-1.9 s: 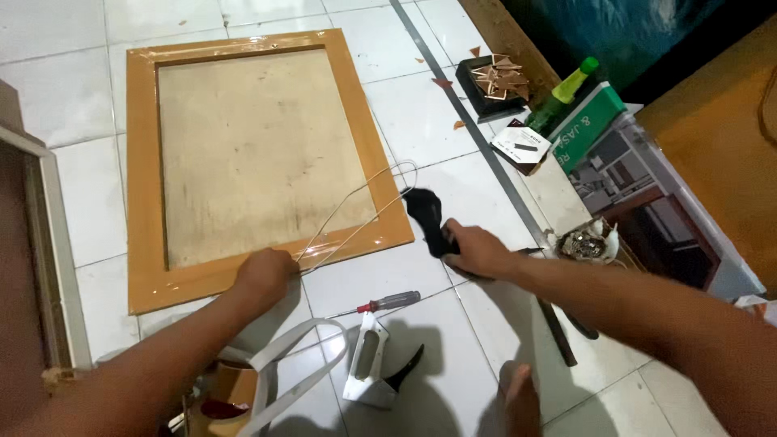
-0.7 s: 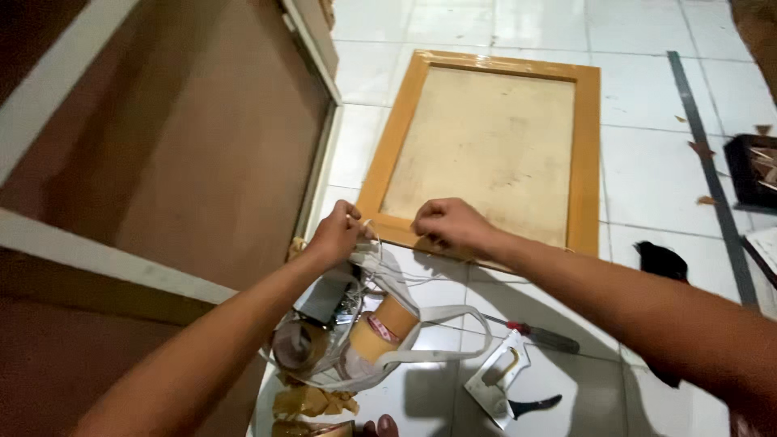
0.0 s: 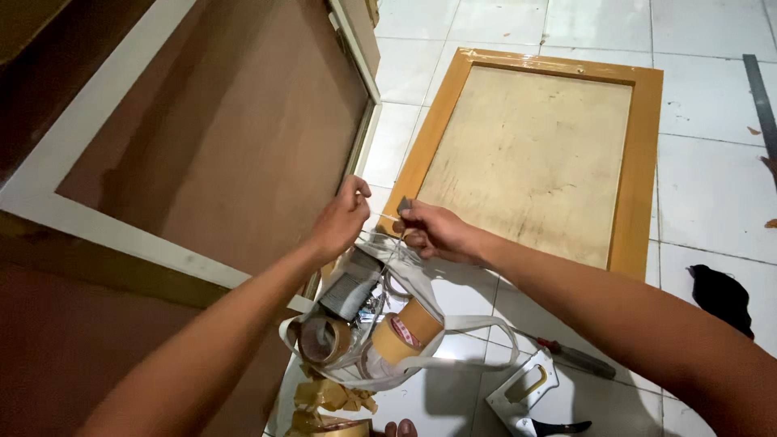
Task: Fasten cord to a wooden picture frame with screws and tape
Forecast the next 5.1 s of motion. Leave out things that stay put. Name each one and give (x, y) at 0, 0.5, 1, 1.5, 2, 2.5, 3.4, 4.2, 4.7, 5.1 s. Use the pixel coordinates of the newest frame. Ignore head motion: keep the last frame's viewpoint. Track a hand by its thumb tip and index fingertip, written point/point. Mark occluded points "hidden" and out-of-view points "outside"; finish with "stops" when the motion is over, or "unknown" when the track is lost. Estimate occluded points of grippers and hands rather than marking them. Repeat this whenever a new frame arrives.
white cord: (386, 231) (379, 245) (389, 224) (390, 240) (398, 228) (492, 273) (494, 271) (495, 273) (415, 255) (424, 235)
small metal blade: (404, 205) (398, 206) (399, 214) (400, 221) (401, 210) (506, 222) (676, 241) (515, 240) (413, 239) (424, 204)
left hand: (360, 204)/(368, 194) (360, 230)/(362, 230) (406, 188)/(393, 200) (383, 204)/(382, 218) (398, 223)/(396, 239) (379, 238)/(376, 246) (412, 219)/(408, 227) (397, 230)/(398, 242) (407, 234)/(410, 243) (426, 222)/(431, 235)
right hand: (400, 213)/(400, 214) (396, 215)/(397, 215) (398, 200)/(400, 198) (404, 231)/(404, 231) (405, 218)/(409, 224) (555, 144)/(555, 150) (699, 230)/(703, 233) (602, 192)/(607, 187) (414, 244)/(415, 252) (431, 208)/(431, 217)

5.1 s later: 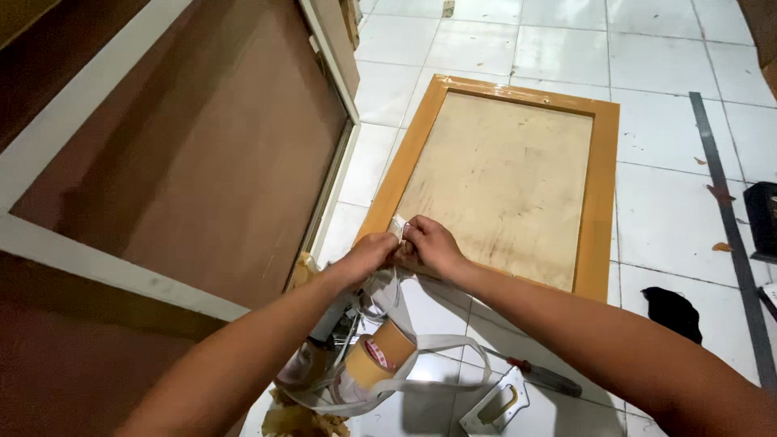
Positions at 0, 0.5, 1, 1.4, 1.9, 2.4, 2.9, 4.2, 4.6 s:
white cord: (398, 255) (447, 291) (496, 293) (524, 266) (536, 286) (631, 236) (617, 226) stops
small metal blade: (398, 225) (529, 247) (640, 267) stops
left hand: (400, 242)/(405, 255) (392, 251)/(391, 264) (438, 227)/(446, 241) (520, 227)/(529, 237) (545, 244)/(549, 251) (510, 271)/(516, 264) (521, 274)/(519, 275) (520, 270)/(521, 274) (515, 278)/(519, 273)
right hand: (405, 229)/(405, 238) (439, 207)/(436, 214) (637, 264)/(650, 285) (543, 214)/(525, 215) (563, 224)/(550, 221) (583, 214)/(569, 207) (545, 281)/(542, 278) (544, 275)/(536, 272) (538, 269)/(532, 268)

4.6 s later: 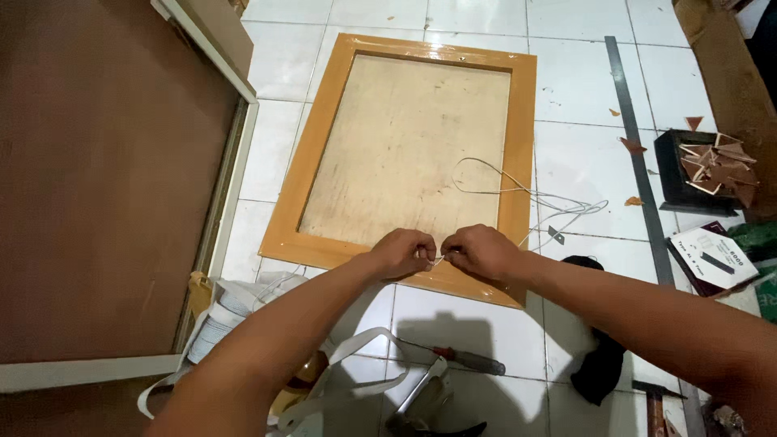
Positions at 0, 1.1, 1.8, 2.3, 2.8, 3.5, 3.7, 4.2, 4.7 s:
white cord: (520, 199) (517, 198) (418, 257) (404, 184) (425, 205) (419, 176) (476, 143) (486, 204) (480, 203)
left hand: (428, 265)/(431, 259) (426, 267)/(431, 257) (333, 184)/(337, 183) (374, 180)/(375, 171) (360, 205)/(359, 203) (386, 156)/(407, 155) (446, 239)/(454, 242) (415, 257)/(410, 250) (395, 276)/(417, 255)
right hand: (448, 255)/(443, 253) (445, 260)/(440, 256) (474, 212)/(489, 217) (488, 120)/(492, 145) (491, 150)/(490, 151) (419, 64)/(417, 68) outside (552, 157)/(552, 161) (535, 146)/(535, 148)

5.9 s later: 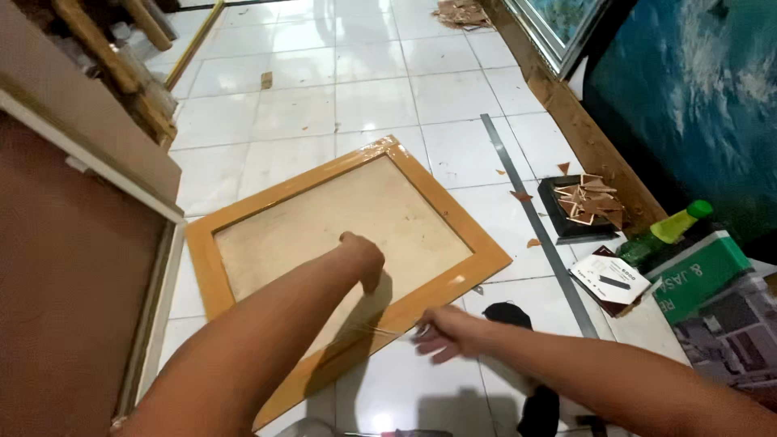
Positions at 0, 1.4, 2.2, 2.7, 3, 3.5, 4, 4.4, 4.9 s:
wooden picture frame: (334, 255) (374, 285) stops
white cord: (380, 331) (361, 307) stops
left hand: (374, 297)/(368, 274) (516, 263)/(519, 259) (515, 258)/(509, 255) (507, 256)/(511, 253) (498, 268)/(500, 271) (501, 262)/(500, 266) (499, 260)/(506, 260) stops
right hand: (420, 317)/(421, 323) (526, 269)/(533, 253) (517, 270)/(515, 262) (514, 273)/(516, 271) (516, 272)/(518, 271) (515, 276)/(516, 277) (512, 269)/(514, 273) stops

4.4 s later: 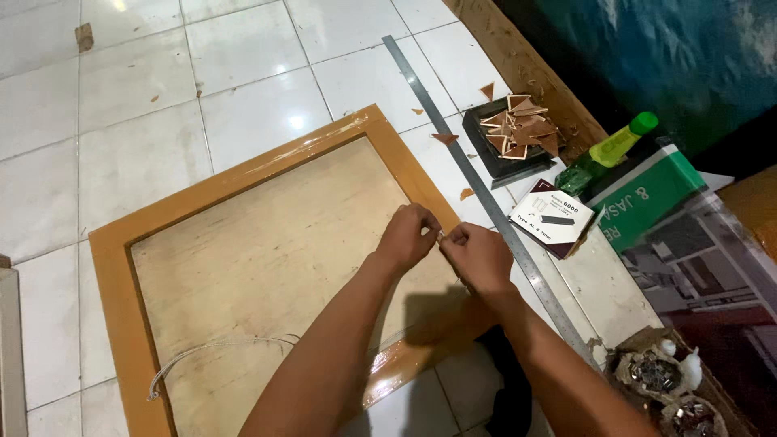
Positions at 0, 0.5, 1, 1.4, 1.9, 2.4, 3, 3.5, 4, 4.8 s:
white cord: (267, 339) (268, 339) (268, 339) (445, 219) (301, 319) (302, 316) (300, 314) (299, 317) (299, 316) (296, 322)
left hand: (433, 231)/(439, 231) (433, 227)/(439, 230) (432, 226)/(440, 229) (449, 180)/(464, 182) (442, 240)/(438, 232) (438, 227)/(439, 226) (440, 238)/(439, 227) (430, 222)/(437, 219) (428, 229)/(432, 227) (425, 240)/(416, 225)
right hand: (446, 243)/(450, 245) (445, 240)/(448, 243) (438, 238)/(445, 237) (469, 185)/(463, 185) (450, 242)/(456, 238) (449, 241)/(452, 243) (447, 238)/(449, 242) (442, 233)/(445, 242) (439, 237)/(440, 221) (462, 230)/(464, 221)

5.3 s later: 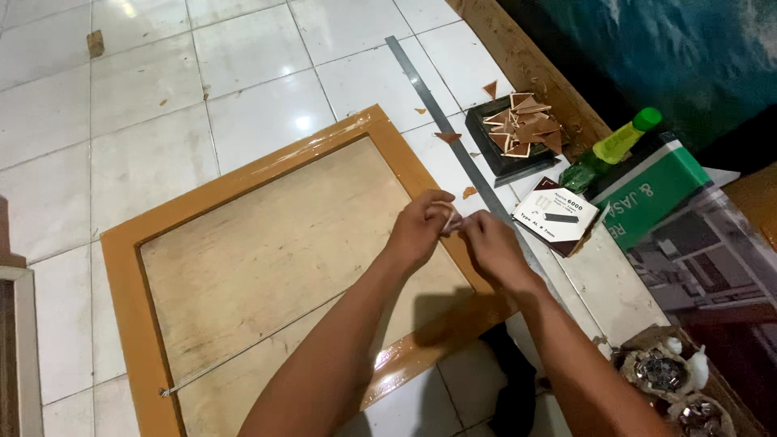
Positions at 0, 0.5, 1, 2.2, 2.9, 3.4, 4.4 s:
white cord: (303, 314) (309, 315) (303, 350) (311, 410) (319, 357) (317, 349) (327, 339)
left hand: (445, 218)/(453, 201) (458, 230)/(462, 216) (398, 318)/(373, 317) (395, 406)/(386, 367) (450, 271)/(447, 271) (436, 270)/(437, 267) (456, 316)/(436, 299)
right hand: (466, 221)/(466, 229) (468, 235)/(461, 227) (463, 260)/(455, 264) (444, 280)/(439, 267) (449, 268)/(444, 267) (444, 265)/(455, 257) (471, 203)/(475, 206)

